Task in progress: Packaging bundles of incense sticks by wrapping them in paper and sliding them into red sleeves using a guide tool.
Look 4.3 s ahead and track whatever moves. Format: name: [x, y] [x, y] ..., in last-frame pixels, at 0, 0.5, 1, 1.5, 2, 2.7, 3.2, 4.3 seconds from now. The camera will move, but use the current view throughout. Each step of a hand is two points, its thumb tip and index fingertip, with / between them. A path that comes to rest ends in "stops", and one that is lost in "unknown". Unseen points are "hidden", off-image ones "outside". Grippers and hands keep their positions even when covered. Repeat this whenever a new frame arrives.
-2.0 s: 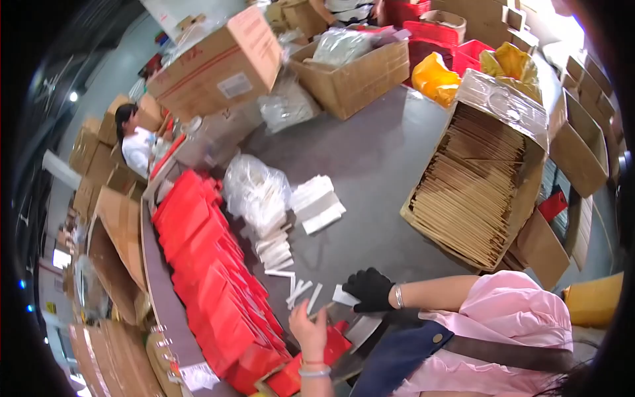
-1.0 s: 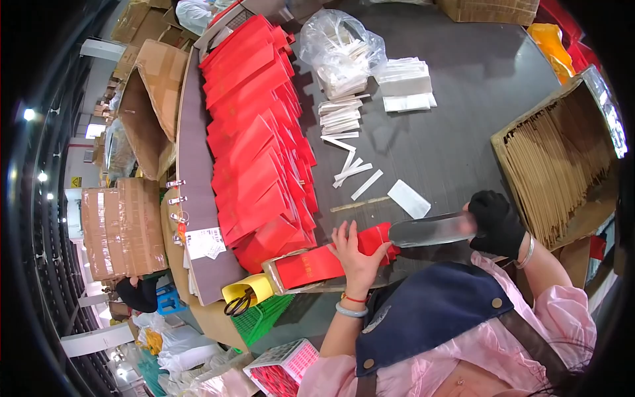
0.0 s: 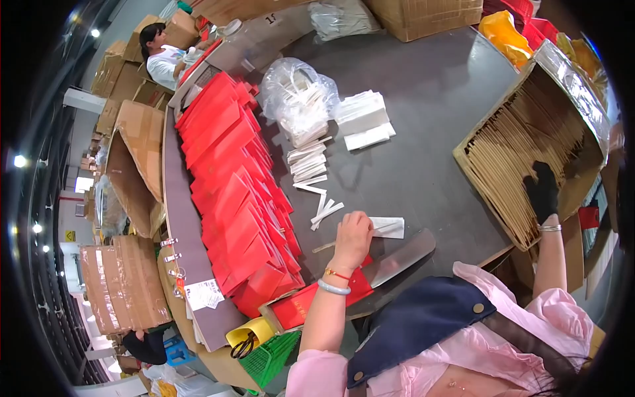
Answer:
metal guide tool: [403, 259] [403, 259] [403, 259] [403, 259] [413, 241] [415, 243] [402, 255] [402, 255]
red paper sleeve: hidden hidden hidden hidden hidden [306, 299] [321, 294] [321, 294]
white folded paper: [387, 227] [396, 230] [394, 261] [389, 266] hidden hidden hidden hidden
thin white paper packet: [385, 227] [395, 228] [392, 262] hidden hidden hidden hidden hidden
thin white paper packet: hidden hidden hidden hidden hidden hidden [331, 212] [349, 217]
left hand: [369, 230]/[366, 224] [385, 249]/[378, 244] [381, 273]/[377, 269] [378, 288]/[365, 263] [381, 276]/[385, 259] [368, 273]/[330, 261] [341, 243]/[327, 228] [341, 229]/[339, 227]
right hand: [525, 177]/[528, 164] [539, 185]/[541, 173] [547, 174]/[549, 165] [419, 253]/[410, 246] [402, 267]/[392, 238] [419, 261]/[409, 232] [377, 197]/[366, 164] [533, 176]/[537, 166]

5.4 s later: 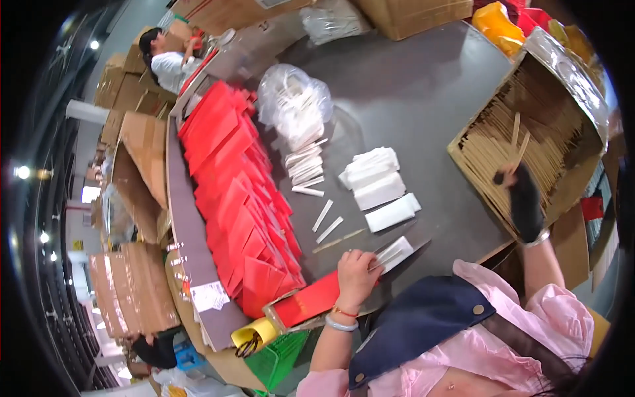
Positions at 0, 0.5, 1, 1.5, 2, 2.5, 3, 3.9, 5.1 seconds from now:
metal guide tool: [405, 254] [405, 254] [418, 231] [411, 238] [407, 250] [405, 253] [405, 253] [405, 253] [403, 236]
red paper sleeve: [316, 298] [311, 301] [312, 298] [242, 271] [251, 292] stops
red paper sleeve: hidden hidden hidden [347, 283] [315, 292] [323, 286] [323, 286] [311, 292] [238, 254]
white folded paper: hidden hidden hidden hidden hidden [397, 215] [398, 215] [389, 261] hidden
pair of wooden sticks: [518, 144] [398, 257] hidden hidden hidden hidden hidden hidden hidden
pair of wooden sticks: hidden hidden hidden hidden hidden hidden [537, 133] [397, 256] hidden
thin white paper packet: [329, 230] [329, 230] [329, 230] [329, 230] [329, 230] [343, 223] [392, 218] hidden hidden
left hand: [380, 267]/[375, 257] [377, 288]/[362, 263] [381, 272]/[380, 253] [347, 270]/[319, 255] [369, 271]/[334, 257] [341, 233]/[340, 233] [385, 230]/[376, 219] [383, 281]/[366, 257] [294, 258]/[280, 245]
right hand: [506, 179]/[501, 173] [426, 246]/[423, 240] [395, 268]/[387, 245] [420, 254]/[414, 222] [393, 281]/[382, 252] [536, 174]/[537, 163] [545, 168]/[547, 160] [427, 243]/[423, 237] [424, 249]/[420, 220]

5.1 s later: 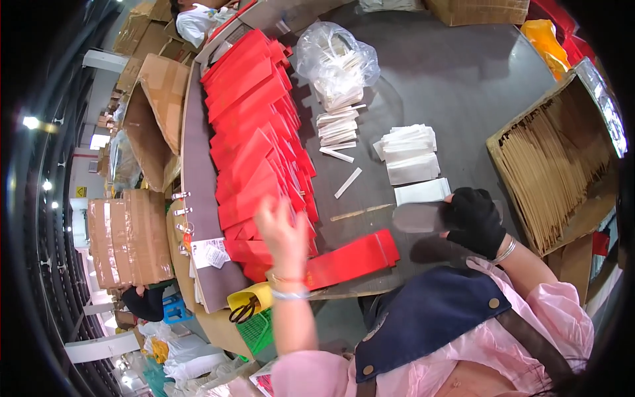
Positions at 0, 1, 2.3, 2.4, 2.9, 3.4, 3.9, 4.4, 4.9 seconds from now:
metal guide tool: [435, 216] [430, 233] [430, 233] [430, 233] [450, 216] [438, 206] [427, 232] [417, 236] [417, 236]
red paper sleeve: [347, 260] [347, 260] [347, 260] [342, 263] [338, 271] [258, 229] hidden hidden hidden
red paper sleeve: hidden hidden hidden hidden hidden [346, 263] [318, 270] [344, 262] [344, 262]
white folded paper: hidden [414, 194] [418, 236] [415, 239] hidden hidden hidden hidden hidden
pair of wooden sticks: hidden hidden [422, 212] [422, 232] hidden hidden hidden hidden hidden
thin white paper packet: [347, 183] [342, 183] [414, 238] hidden hidden hidden hidden hidden hidden
bunch of thin white packets: hidden hidden hidden hidden hidden hidden [334, 137] [337, 140] [364, 194]
left hand: [308, 220]/[296, 204] [340, 194]/[333, 187] [400, 252]/[394, 237] [392, 259]/[382, 238] [402, 254]/[396, 225] [311, 226]/[315, 212] [381, 249]/[344, 230] [355, 174]/[341, 151] [349, 177]/[339, 166]
right hand: [447, 235]/[450, 204] [494, 196]/[498, 174] [467, 218]/[462, 210] [462, 226]/[455, 219] [417, 243]/[415, 233] [447, 228]/[452, 196] [433, 250]/[431, 218] [425, 233]/[423, 203] [450, 217]/[450, 190]

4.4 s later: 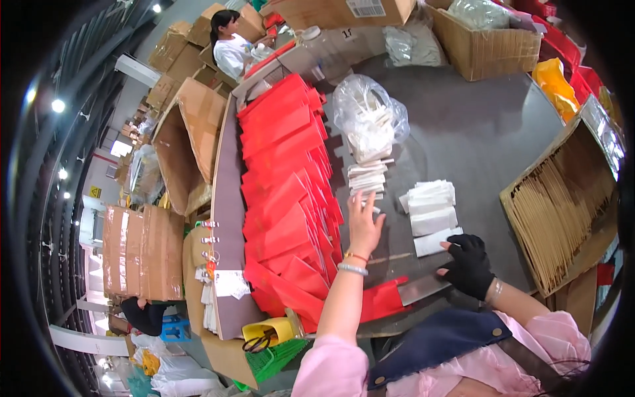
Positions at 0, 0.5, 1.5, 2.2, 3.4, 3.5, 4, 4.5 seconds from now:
metal guide tool: [425, 288] [425, 288] [425, 288] [425, 288] [459, 256] [460, 257] [460, 258] [451, 268]
red paper sleeve: [375, 302] [375, 302] [375, 302] [365, 299] [282, 270] [280, 256] hidden hidden
pile of red sleeves: [288, 194] [288, 194] [288, 194] [288, 194] [287, 192] [285, 190] [282, 173] [291, 193]
white folded paper: [435, 242] [435, 242] [432, 241] [428, 279] hidden hidden hidden hidden
bunch of thin white packets: [367, 191] [387, 241] stops
left hand: [380, 222]/[368, 200] [374, 225]/[366, 214] [423, 257]/[416, 248] [413, 300]/[407, 272] [330, 290]/[286, 261] [334, 273]/[290, 248] [321, 223]/[282, 213] [393, 287]/[376, 272]
right hand: [440, 277]/[440, 250] [463, 263]/[464, 239] [566, 235]/[568, 223] [449, 272]/[445, 268] [478, 270]/[482, 243] [479, 272]/[485, 244] [479, 274]/[484, 247] [470, 283]/[473, 254]

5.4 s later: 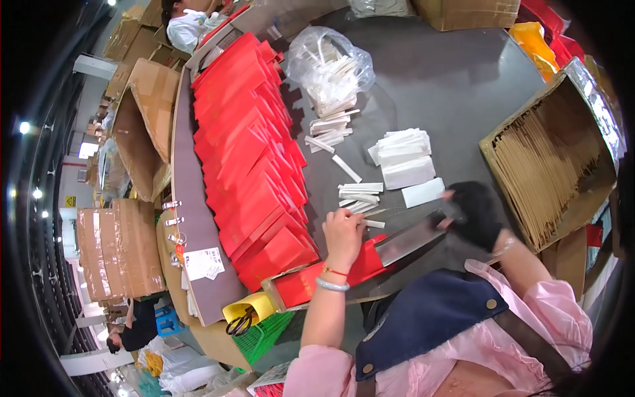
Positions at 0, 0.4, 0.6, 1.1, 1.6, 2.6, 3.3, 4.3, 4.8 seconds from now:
metal guide tool: [411, 238] [411, 238] [411, 238] [411, 238] [411, 238] [424, 233] [431, 226] stops
red paper sleeve: [322, 278] [322, 278] [322, 278] [334, 271] [338, 269] hidden hidden hidden hidden
red paper sleeve: hidden hidden hidden hidden hidden [321, 265] [366, 252] stops
white folded paper: [424, 193] [428, 191] [428, 191] [414, 238] hidden hidden hidden hidden hidden
pair of wooden sticks: hidden hidden hidden hidden hidden hidden hidden [559, 155] [502, 186]
left hand: [362, 227]/[361, 217] [413, 205]/[409, 198] [412, 201]/[407, 193] [394, 258]/[383, 239] [401, 260]/[393, 229] [382, 253]/[347, 235] [361, 214]/[359, 212] [358, 213]/[354, 210] [362, 219]/[360, 215]
right hand: [452, 223]/[453, 199] [548, 192]/[551, 185] [551, 193]/[554, 184] [463, 223]/[456, 214] [430, 234]/[429, 225] [432, 252]/[425, 222] [556, 189]/[560, 181] [563, 184]/[567, 178] [487, 198]/[484, 192]

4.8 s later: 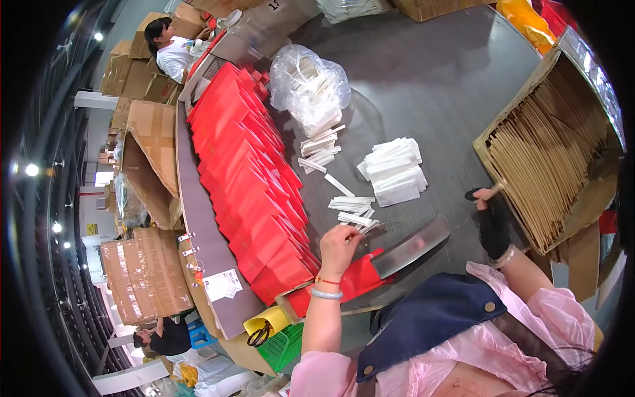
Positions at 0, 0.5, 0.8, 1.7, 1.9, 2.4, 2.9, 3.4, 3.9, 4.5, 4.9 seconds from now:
metal guide tool: [411, 248] [411, 248] [411, 248] [411, 248] [411, 248] [411, 248] [411, 248] [408, 230] [418, 248] stops
red paper sleeve: [347, 281] [347, 281] [347, 281] [347, 281] [347, 281] [347, 281] [321, 295] [262, 284] hidden hidden hidden
red paper sleeve: hidden hidden hidden hidden hidden hidden hidden [345, 284] [326, 291] stops
pair of wooden sticks: [495, 189] [456, 177] [454, 183] [448, 176] [445, 178] [418, 240] [411, 245] hidden hidden hidden hidden
thin white paper packet: [369, 227] [391, 199] [397, 211] [397, 211] [396, 210] [411, 250] hidden hidden hidden hidden hidden
thin white paper packet: hidden [394, 200] [402, 215] [402, 215] [402, 215] [402, 215] [402, 215] [402, 215] [402, 215] [406, 212] [397, 187]
left hand: [359, 236]/[356, 232] [383, 209]/[381, 206] [382, 210]/[380, 205] [387, 224]/[381, 221] [386, 225]/[381, 224] [391, 264]/[383, 252] [397, 269]/[384, 243] [322, 265]/[321, 254] [382, 268]/[347, 254] [398, 222]/[391, 217] [397, 201]/[387, 194]
right hand: [479, 203]/[476, 197] [468, 202]/[465, 199] [468, 204]/[466, 200] [469, 202]/[466, 198] [468, 205]/[465, 201] [459, 227]/[450, 220] [422, 246]/[417, 236] [437, 243]/[433, 213] [433, 261]/[425, 232] [537, 174]/[540, 164] [557, 180]/[559, 173]

